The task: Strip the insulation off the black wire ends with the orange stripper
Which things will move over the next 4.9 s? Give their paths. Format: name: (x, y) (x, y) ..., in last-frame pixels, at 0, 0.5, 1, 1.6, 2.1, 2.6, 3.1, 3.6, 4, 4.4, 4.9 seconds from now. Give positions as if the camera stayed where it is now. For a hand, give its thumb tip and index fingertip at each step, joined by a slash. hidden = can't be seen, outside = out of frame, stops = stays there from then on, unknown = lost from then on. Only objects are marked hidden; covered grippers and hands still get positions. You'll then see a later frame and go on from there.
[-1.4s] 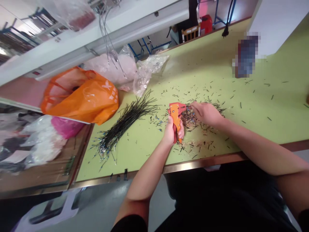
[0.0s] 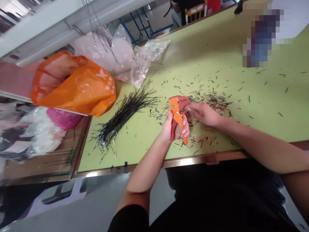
orange wire stripper: (177, 115) (177, 114) (176, 111) (178, 112) (180, 113) (181, 114) (178, 112) (155, 108) (179, 115) stops
thin black wire: (186, 108) (187, 107) (193, 98) (191, 98) (190, 101) (191, 101) (193, 98) (190, 103) (188, 108) (187, 111) (187, 111)
left hand: (166, 105)/(183, 125) (167, 105)/(182, 123) (167, 102)/(181, 116) (174, 106)/(188, 112) (175, 106)/(186, 119) (174, 109)/(187, 120) (167, 105)/(188, 117) (142, 103)/(161, 105) (169, 106)/(192, 115) (169, 107)/(189, 120) (171, 106)/(190, 121)
right hand: (188, 110)/(186, 113) (188, 108)/(184, 111) (195, 99)/(194, 105) (195, 99)/(192, 102) (194, 104)/(189, 107) (194, 104)/(190, 100) (197, 100)/(195, 105) unknown

